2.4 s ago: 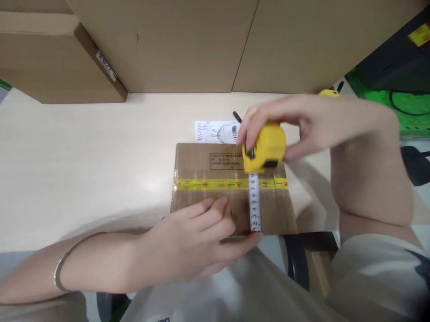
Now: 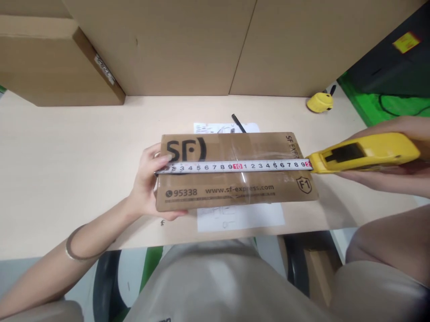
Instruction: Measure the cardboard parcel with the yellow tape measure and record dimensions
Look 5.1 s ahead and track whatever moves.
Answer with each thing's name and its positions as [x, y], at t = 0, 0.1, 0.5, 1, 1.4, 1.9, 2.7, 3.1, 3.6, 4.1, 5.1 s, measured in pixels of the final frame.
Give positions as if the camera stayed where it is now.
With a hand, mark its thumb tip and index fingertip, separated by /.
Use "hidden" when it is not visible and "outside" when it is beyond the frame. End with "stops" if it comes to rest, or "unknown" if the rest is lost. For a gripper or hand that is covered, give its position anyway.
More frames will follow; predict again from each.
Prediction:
cardboard parcel with yellow tape: [235, 172] [236, 171] [235, 178] [228, 194] [222, 197] [221, 196] [219, 196] [220, 194] [218, 191] [217, 191] [220, 196]
yellow tape measure with black strap: hidden hidden [212, 140] [252, 136] [227, 201] stops
black pen: [240, 124] [240, 124] [240, 124] [240, 124] [240, 124] [247, 130] [260, 130] [254, 122] [253, 120] [252, 121] [229, 116]
left hand: [185, 216]/[167, 158] [185, 216]/[165, 158] [186, 213]/[156, 151] [174, 162]/[183, 146] [180, 166]/[182, 157] [175, 166]/[184, 155] [176, 168]/[186, 156] [173, 170]/[188, 156] stops

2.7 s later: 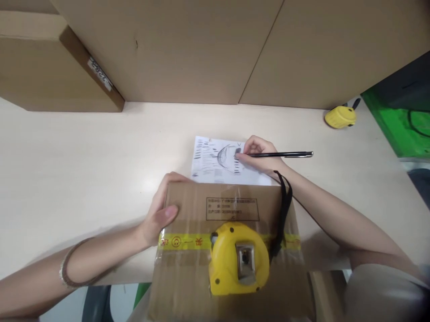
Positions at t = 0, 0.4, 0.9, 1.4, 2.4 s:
black pen: [277, 155] [270, 143] [269, 142] [269, 142] [241, 133]
right hand: [231, 159]/[245, 153] [225, 155]/[236, 149] [227, 156]/[237, 152] [227, 157]/[237, 154] [234, 151]/[258, 157]

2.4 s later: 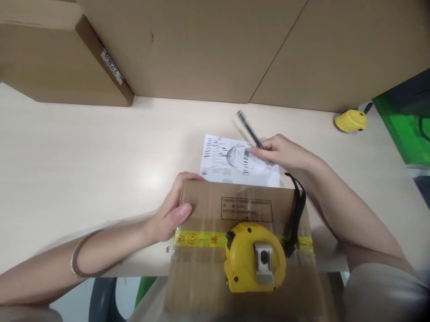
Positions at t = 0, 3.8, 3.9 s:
yellow tape measure with black strap: [256, 258] [287, 182] [285, 159]
black pen: [251, 132] hidden [296, 183]
left hand: [186, 205]/[202, 181] outside/[287, 317] outside/[287, 315]
right hand: [244, 151]/[268, 158] [296, 172]/[271, 168] [293, 164]/[264, 163]

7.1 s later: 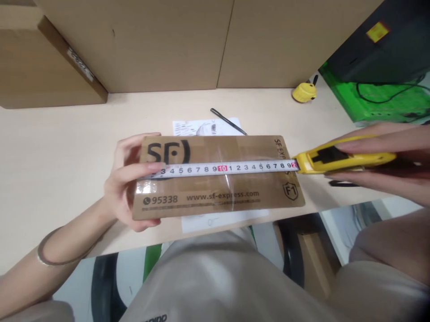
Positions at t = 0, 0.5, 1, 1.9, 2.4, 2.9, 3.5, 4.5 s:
cardboard parcel with yellow tape: [218, 176] [220, 190] [214, 216] [205, 191] [204, 183] stops
yellow tape measure with black strap: hidden [169, 169] [264, 175] [222, 187] stops
black pen: [228, 122] [228, 122] [228, 122] [226, 119] [259, 111] [260, 113] stops
left hand: [161, 223]/[163, 176] [169, 221]/[125, 123] [144, 162]/[171, 169] [157, 155]/[166, 152] [147, 151]/[171, 154] [143, 151]/[174, 153] [147, 152]/[174, 154] [147, 150]/[174, 154]

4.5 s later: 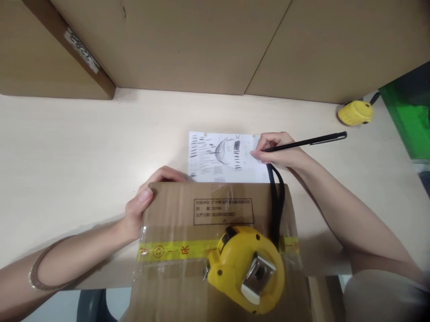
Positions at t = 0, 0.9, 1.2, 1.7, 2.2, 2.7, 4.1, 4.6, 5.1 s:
cardboard parcel with yellow tape: [218, 251] [219, 253] [219, 253] [219, 259] [221, 267] [221, 273] [222, 286] [221, 250] [224, 242]
yellow tape measure with black strap: [247, 270] [247, 270] [247, 270] [246, 271] [161, 241] [167, 239] [235, 295] outside [262, 158]
black pen: [304, 143] [304, 122] [260, 135] [261, 145] stops
left hand: [148, 190]/[183, 186] [150, 189]/[183, 185] [147, 188]/[171, 172] [121, 201]/[176, 200] [122, 192]/[177, 196] [126, 221]/[177, 197] [116, 233]/[169, 211] outside outside
right hand: [248, 155]/[261, 154] [257, 144]/[275, 148] [259, 146]/[279, 156] [246, 321]/[240, 230] [139, 275]/[134, 211] [160, 259]/[133, 226] [229, 306]/outside outside [264, 168]/[243, 161]

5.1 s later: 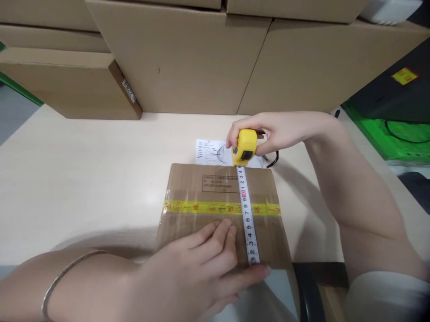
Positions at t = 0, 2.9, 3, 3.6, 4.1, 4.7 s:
cardboard parcel with yellow tape: [223, 211] [238, 192] [237, 190] [240, 222] [227, 219] [225, 217]
yellow tape measure with black strap: [245, 147] hidden hidden hidden [233, 207] [234, 212]
black pen: [265, 157] [265, 157] [265, 157] [265, 157] [265, 157] [256, 120]
left hand: [239, 295]/[269, 264] [181, 221]/[182, 170] [180, 218]/[182, 166] [160, 187]/[182, 161] [179, 175]/[189, 170] [176, 178]/[193, 171]

